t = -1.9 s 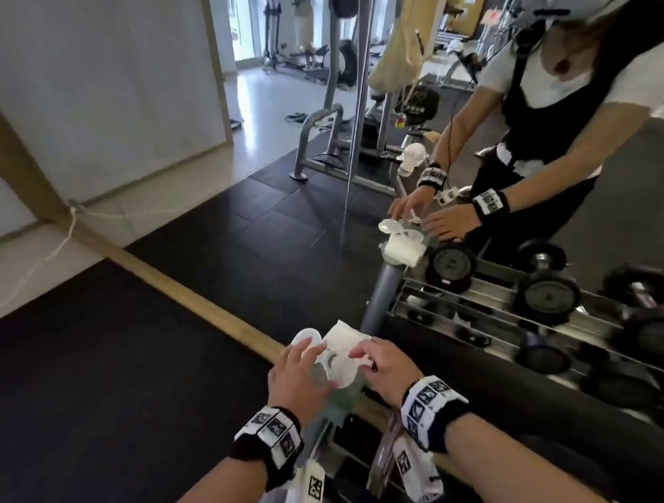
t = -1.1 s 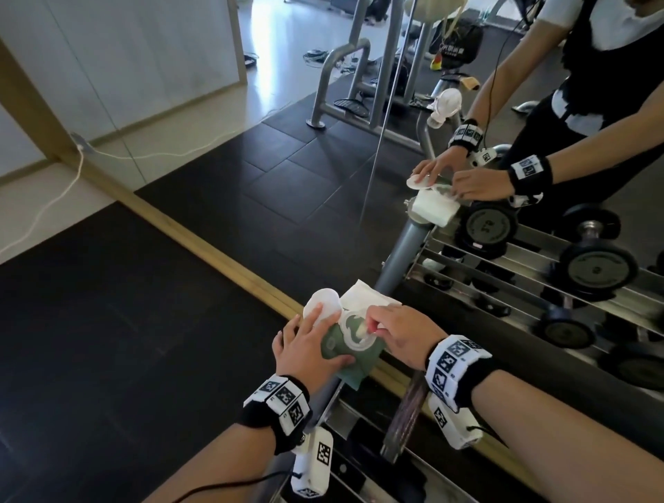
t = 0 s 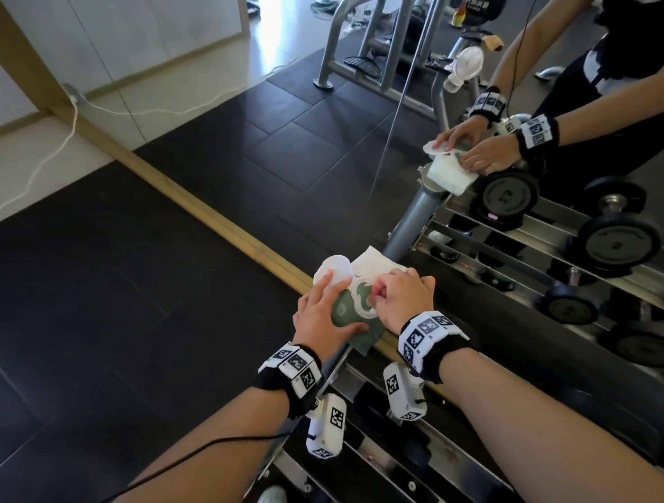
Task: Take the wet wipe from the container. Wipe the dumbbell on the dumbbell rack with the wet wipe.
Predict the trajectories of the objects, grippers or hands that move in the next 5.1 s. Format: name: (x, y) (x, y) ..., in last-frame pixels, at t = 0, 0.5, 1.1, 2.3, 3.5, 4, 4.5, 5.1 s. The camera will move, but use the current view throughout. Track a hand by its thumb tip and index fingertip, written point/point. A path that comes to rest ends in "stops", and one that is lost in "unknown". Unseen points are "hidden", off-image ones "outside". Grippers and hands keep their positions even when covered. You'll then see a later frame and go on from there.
white wet wipe: (370, 300) (372, 298) (381, 297) (459, 389) (448, 422) (434, 341) (420, 369) (409, 386)
left hand: (367, 328)/(349, 278) (364, 322)/(349, 277) (373, 323)/(363, 279) (451, 375)/(463, 359) (443, 422)/(442, 395) (397, 416)/(385, 395) (396, 418)/(382, 401) (398, 421)/(379, 398)
right hand: (375, 294)/(373, 297) (376, 289)/(379, 294) (394, 289)/(393, 291) (490, 403)/(484, 370) (453, 421)/(467, 418) (450, 342)/(426, 325) (427, 388)/(410, 365) (435, 423)/(389, 400)

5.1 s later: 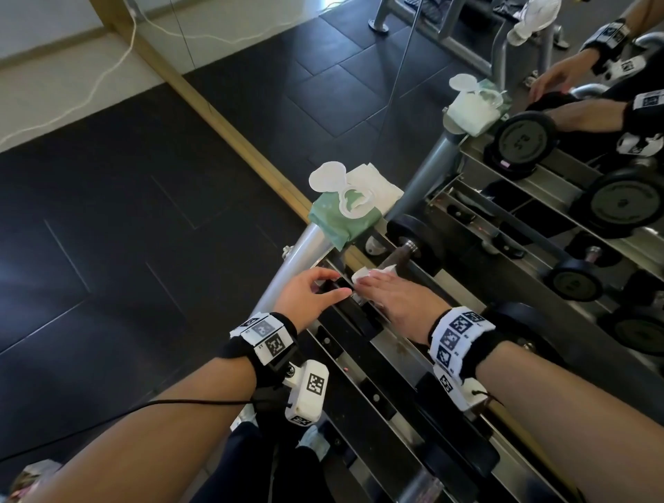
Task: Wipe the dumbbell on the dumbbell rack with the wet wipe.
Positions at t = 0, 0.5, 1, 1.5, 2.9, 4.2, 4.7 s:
white wet wipe: (370, 275) (368, 277) (366, 275) (375, 269) (404, 284) (402, 293) (381, 305)
right hand: (386, 307)/(350, 282) (389, 300)/(355, 290) (389, 299)/(354, 280) (397, 309)/(366, 273) (414, 285)/(418, 273) (408, 300)/(402, 279) (387, 305)/(382, 286)

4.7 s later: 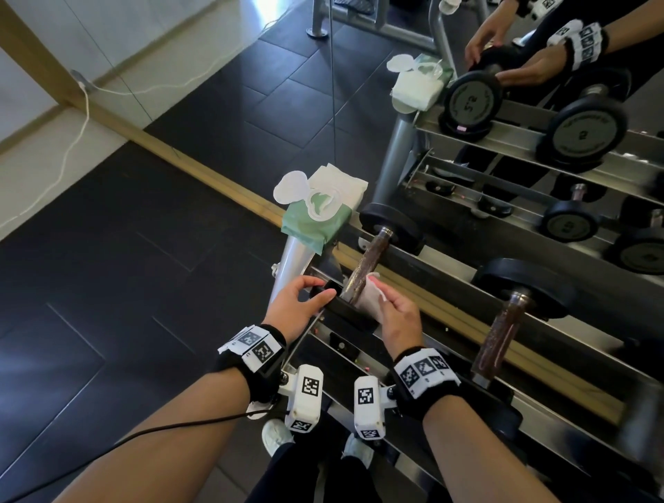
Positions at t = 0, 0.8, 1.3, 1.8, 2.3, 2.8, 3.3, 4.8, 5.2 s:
white wet wipe: (370, 297) (378, 277) (377, 281) (375, 286) (369, 293) (370, 297) (369, 295) (385, 283) (370, 288)
right hand: (376, 295)/(365, 278) (375, 269)/(382, 258) (379, 281)/(379, 253) (376, 291)/(376, 257) (373, 297)/(370, 267) (369, 305)/(365, 275) (367, 297)/(363, 273) (388, 281)/(377, 262) (370, 289)/(362, 265)

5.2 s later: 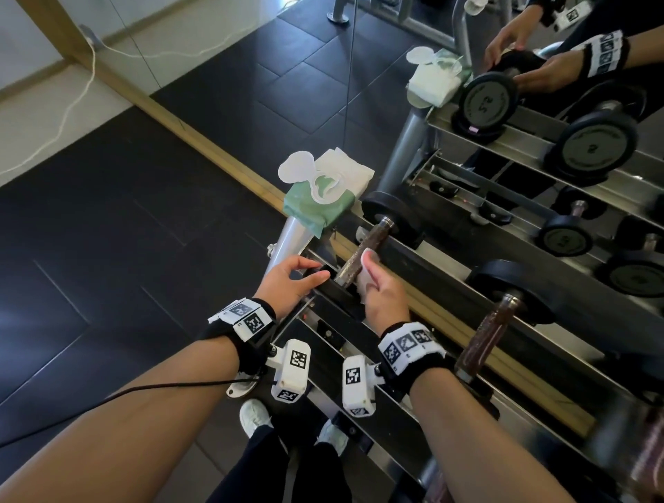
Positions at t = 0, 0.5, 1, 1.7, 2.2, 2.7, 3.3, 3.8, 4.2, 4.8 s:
white wet wipe: (365, 276) (367, 281) (349, 222) (349, 238) (346, 262) (450, 303) (509, 303) (478, 330) (490, 319) (487, 323)
left hand: (328, 274)/(320, 269) (327, 275)/(321, 265) (324, 279)/(319, 262) (324, 279)/(318, 263) (325, 279)/(320, 264) (353, 296)/(323, 254) (476, 375)/(442, 330) (471, 386)/(442, 348) (466, 384)/(442, 351) (474, 392)/(425, 343)
right hand: (365, 276)/(360, 252) (358, 279)/(357, 267) (362, 231)/(349, 232) (357, 228)/(343, 236) (345, 308)/(345, 292) (449, 291)/(435, 286) (528, 301)/(500, 295) (487, 348)/(466, 346) (513, 338)/(476, 318) (516, 347)/(483, 334)

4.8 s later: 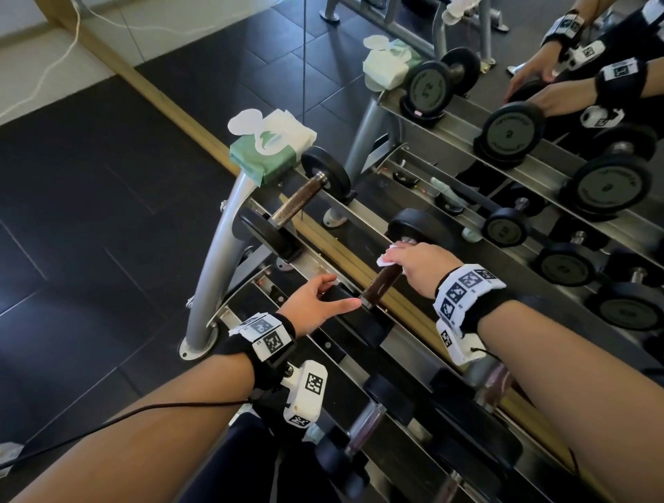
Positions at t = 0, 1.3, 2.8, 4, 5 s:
white wet wipe: (387, 258) (398, 266) (400, 306) (386, 302) (402, 291)
right hand: (408, 278)/(384, 269) (404, 299)/(385, 269) (399, 297)/(397, 292) (388, 309)/(378, 294) (397, 291)/(405, 266)

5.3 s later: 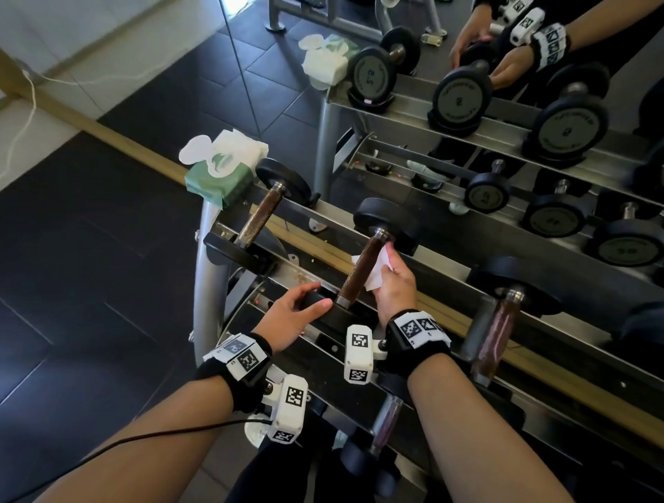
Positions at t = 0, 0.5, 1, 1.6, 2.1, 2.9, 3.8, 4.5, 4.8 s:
white wet wipe: (375, 268) (370, 277) (364, 289) (364, 299) (366, 296) (324, 265) (339, 273) (336, 277) (338, 256)
left hand: (327, 302)/(322, 281) (327, 303)/(322, 282) (327, 304)/(321, 282) (329, 305)/(322, 282) (334, 297)/(324, 257) (323, 261)/(319, 259) (337, 273)/(355, 271) (329, 281)/(355, 273) (336, 248)/(355, 238)
right hand: (380, 267)/(381, 243) (366, 280)/(378, 247) (368, 285)/(371, 255) (366, 287)/(356, 272) (373, 296)/(361, 274) (369, 279)/(369, 264) (351, 322)/(350, 308) stops

